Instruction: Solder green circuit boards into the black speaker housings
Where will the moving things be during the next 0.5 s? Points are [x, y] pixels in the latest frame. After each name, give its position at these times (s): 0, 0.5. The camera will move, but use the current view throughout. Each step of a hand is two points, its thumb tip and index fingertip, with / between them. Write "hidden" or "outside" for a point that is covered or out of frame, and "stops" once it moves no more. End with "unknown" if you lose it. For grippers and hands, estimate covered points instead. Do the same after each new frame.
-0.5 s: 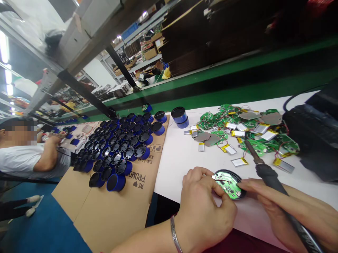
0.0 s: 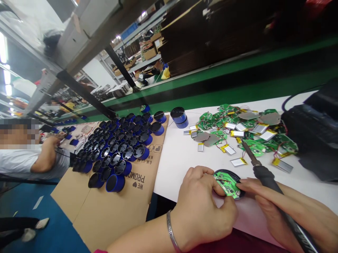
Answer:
black soldering iron: [282, 178] [292, 174]
round speaker housing with green circuit board: [228, 184] [227, 166]
left hand: [231, 201]/[225, 199] [230, 181]/[216, 177]

